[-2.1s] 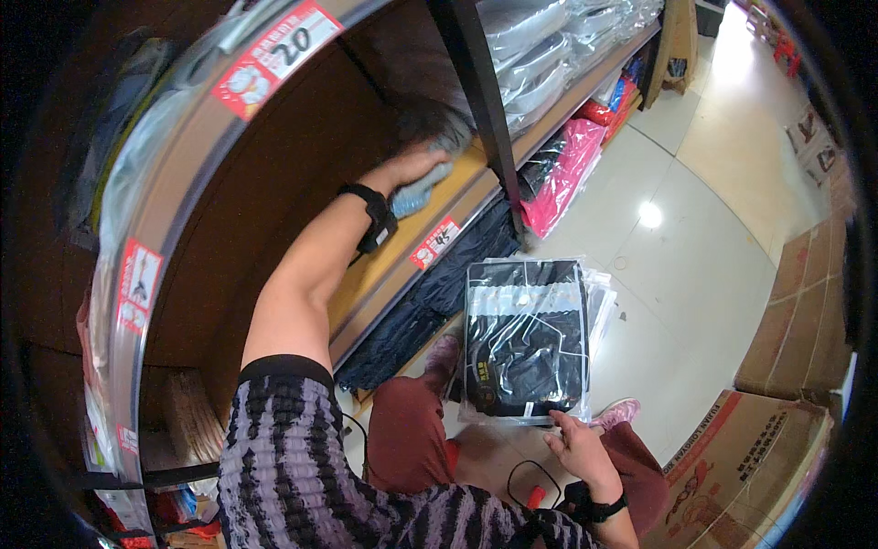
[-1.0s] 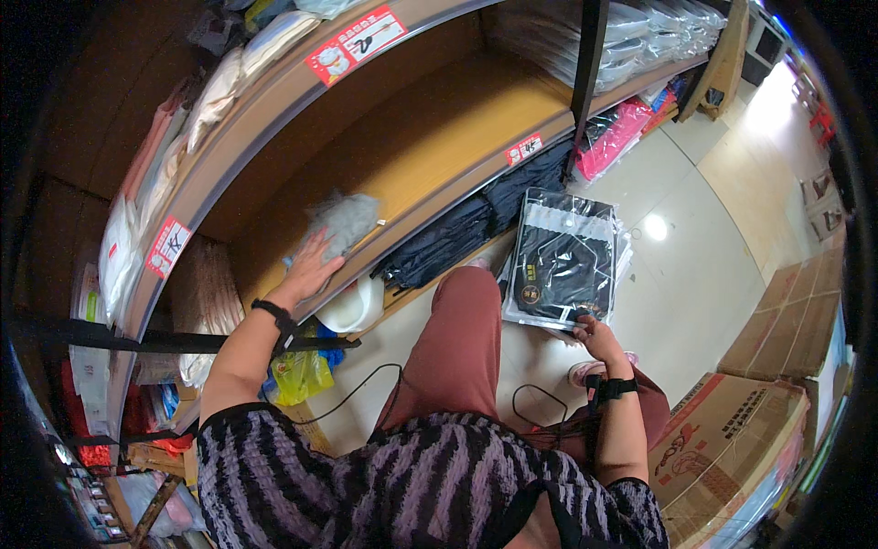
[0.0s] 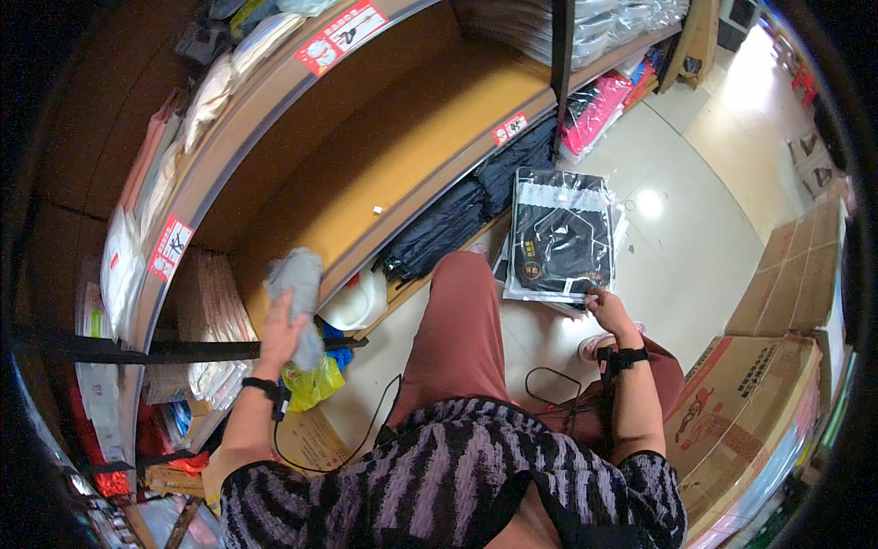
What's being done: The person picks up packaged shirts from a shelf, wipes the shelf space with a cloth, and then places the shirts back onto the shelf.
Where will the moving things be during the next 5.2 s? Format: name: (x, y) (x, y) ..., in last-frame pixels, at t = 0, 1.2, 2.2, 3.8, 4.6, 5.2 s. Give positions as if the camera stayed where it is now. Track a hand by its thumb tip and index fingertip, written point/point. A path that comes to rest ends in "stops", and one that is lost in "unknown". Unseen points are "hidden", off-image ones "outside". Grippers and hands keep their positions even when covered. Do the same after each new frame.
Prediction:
grey and blue cleaning cloth: (296, 291) (506, 119) (517, 119) (300, 311) (242, 264) (221, 216)
left hand: (303, 315)/(285, 291) (529, 130)/(525, 90) (504, 142)/(525, 116) (301, 346)/(314, 315) (193, 277)/(199, 265) (196, 195)/(188, 195)
right hand: (588, 301)/(592, 295) (577, 305)/(580, 292) (586, 305)/(589, 291) (603, 315)/(604, 309) (587, 314)/(590, 305) (582, 330)/(580, 322)

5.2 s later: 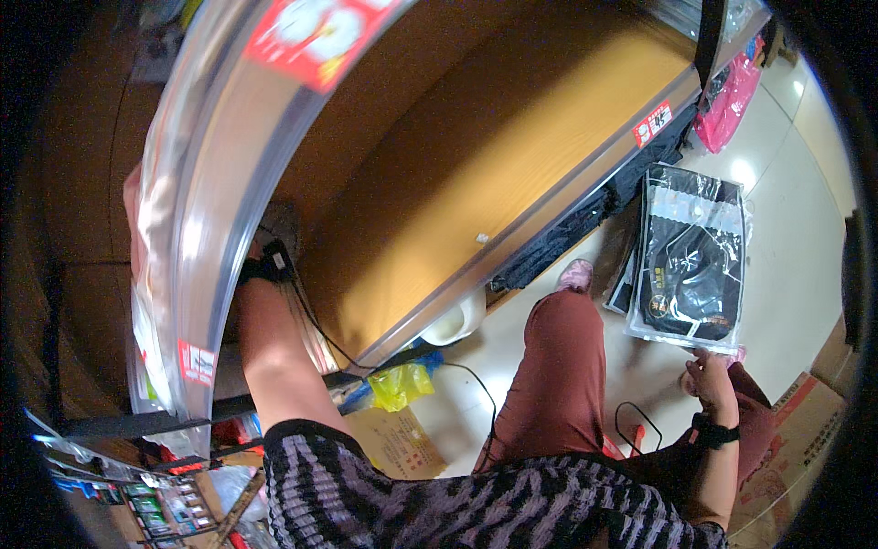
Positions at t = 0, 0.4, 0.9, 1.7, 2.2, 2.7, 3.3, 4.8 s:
grey and blue cleaning cloth: (279, 224) (311, 93) outside (374, 67) (325, 220) (332, 243) (342, 261) (486, 254)
left hand: (243, 207)/(235, 206) (318, 39)/(291, 35) outside (375, 71)/(391, 32) (290, 215)/(277, 205) (300, 241)/(286, 232) (332, 267)/(324, 253) (406, 282)/(432, 253)
right hand: (693, 367)/(692, 356) (698, 371)/(701, 346) (703, 365)/(708, 342) (705, 360)/(707, 341) (709, 354)/(711, 337) (713, 341)/(712, 333) (713, 331)/(712, 322) (683, 376)/(679, 327)

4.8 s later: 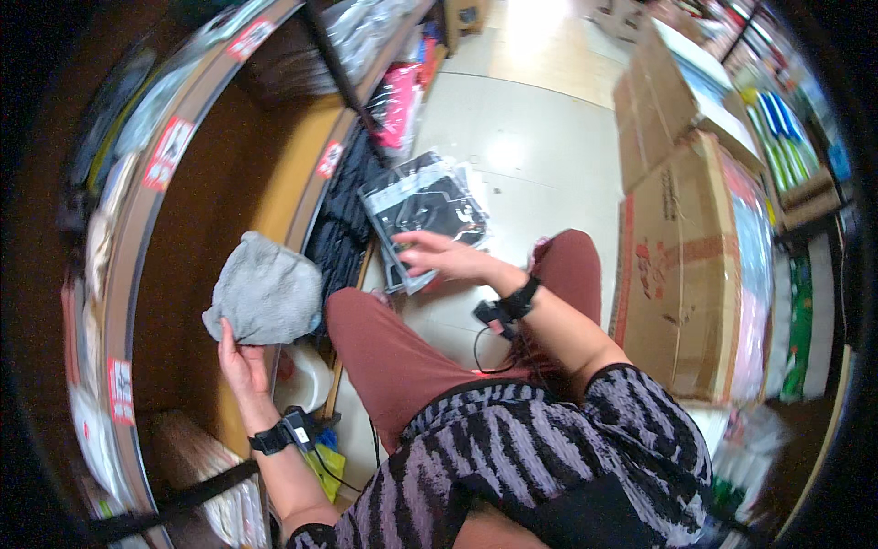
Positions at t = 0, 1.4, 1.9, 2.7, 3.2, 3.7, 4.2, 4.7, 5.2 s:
grey and blue cleaning cloth: (266, 291) (728, 296) (722, 286) (733, 309) stops
bundle of packaged black shirts: (424, 214) (424, 214) (424, 214) (424, 214) (424, 214) (424, 214) (422, 219) (428, 214) (440, 205)
left hand: (225, 321)/(236, 306) (534, 332)/(537, 317) (542, 337)/(542, 333) (375, 340)/(373, 323) (370, 352)/(367, 348) (376, 358)/(372, 350) (398, 249)/(382, 238) (403, 243)/(402, 254) (400, 224)/(414, 226)
right hand: (411, 255)/(400, 243) (718, 313)/(744, 300) (713, 306)/(735, 285) (575, 175)/(557, 176) (510, 226)/(502, 229) (483, 214)/(489, 209) (472, 229)/(489, 224) (469, 211)/(469, 204) (488, 188)/(480, 175)

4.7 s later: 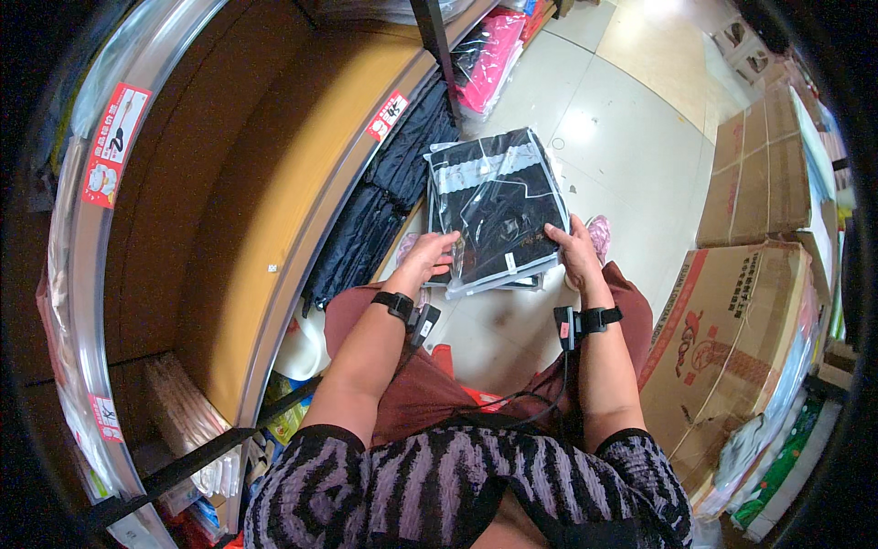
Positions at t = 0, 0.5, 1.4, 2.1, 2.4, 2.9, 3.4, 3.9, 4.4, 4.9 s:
bundle of packaged black shirts: (499, 210) (521, 216) (336, 69) (337, 76) (352, 76) (345, 79) stops
bundle of packaged black shirts: hidden (487, 216) (487, 216) (487, 216) (487, 216) (487, 216) (496, 216) (495, 206) (512, 211) (567, 176)
left hand: (458, 232)/(453, 241) (464, 221)/(480, 226) (256, 95)/(270, 83) (320, 121)/(306, 110) (330, 123)/(309, 108) (438, 184)/(423, 161) (450, 243)/(428, 237) (461, 218)/(464, 197) (464, 234)/(476, 202) (465, 205)/(442, 178)
right hand: (550, 228)/(551, 217) (587, 223)/(580, 196) (583, 211)/(564, 204) (566, 216)/(555, 211) (564, 217)/(554, 211) (533, 247)/(545, 234) (531, 253)/(544, 242) (553, 230)/(542, 238) (588, 216)/(573, 210) (649, 205)/(626, 187)

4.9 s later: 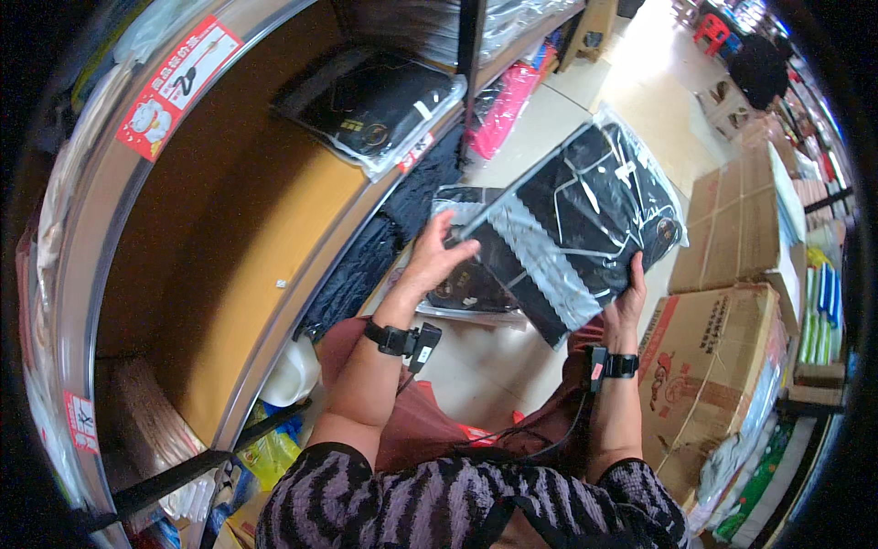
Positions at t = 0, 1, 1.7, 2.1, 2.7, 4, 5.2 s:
bundle of packaged black shirts: (573, 226) (528, 266) (371, 78) (365, 102) (359, 104) (313, 85) (313, 85)
bundle of packaged black shirts: (469, 274) (469, 274) (469, 274) (469, 274) (469, 274) (486, 241) (413, 175)
left hand: (477, 245)/(454, 217) (447, 256)/(466, 222) (280, 206)/(312, 170) (307, 195)/(329, 176) (337, 189)/(354, 177) (442, 210)/(440, 202) (373, 190)/(376, 175)
right hand: (639, 255)/(620, 239) (646, 293)/(633, 274) (470, 84)/(449, 87) (412, 100)/(404, 99) (405, 112)/(430, 138) (539, 254)/(544, 241) (563, 198)/(541, 198)

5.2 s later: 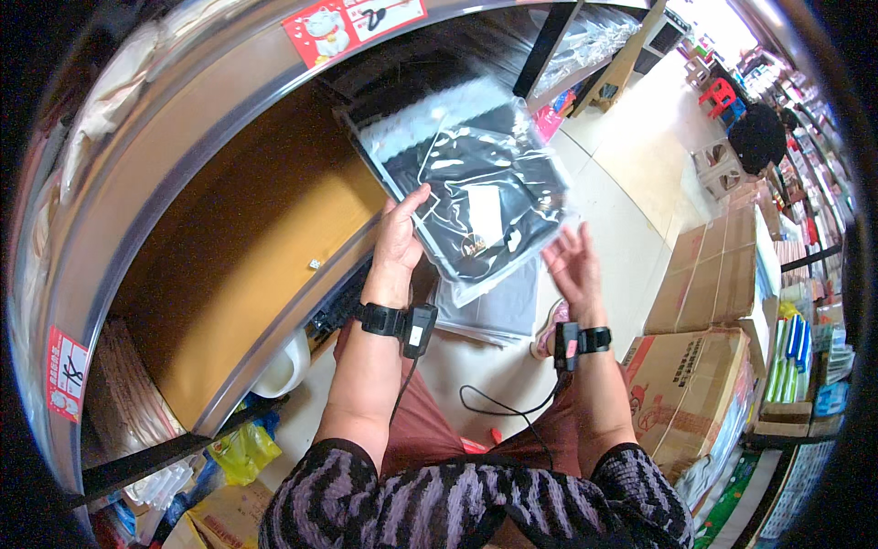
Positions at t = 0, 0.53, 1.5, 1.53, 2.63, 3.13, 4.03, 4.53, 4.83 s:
bundle of packaged black shirts: (464, 185) (458, 181) (431, 99) stops
bundle of packaged black shirts with grey backs: (491, 309) (491, 309) (491, 309) (491, 309) (491, 309) (509, 262) (520, 252) (578, 253) (578, 273)
left hand: (425, 191)/(429, 177) (428, 186)/(432, 173) (410, 184)/(416, 174) (411, 185)/(416, 175) (438, 194)/(434, 186) (512, 283)/(503, 236) (493, 235)/(502, 225) (477, 216)/(489, 208) (482, 250)/(495, 242)
right hand: (585, 231)/(564, 228) (532, 227)/(528, 207) (479, 102)/(482, 98) (478, 107)/(482, 104) (523, 317)/(531, 316) (533, 292)/(536, 291) (575, 300)/(542, 294) (616, 289)/(617, 270) (631, 297)/(625, 277)

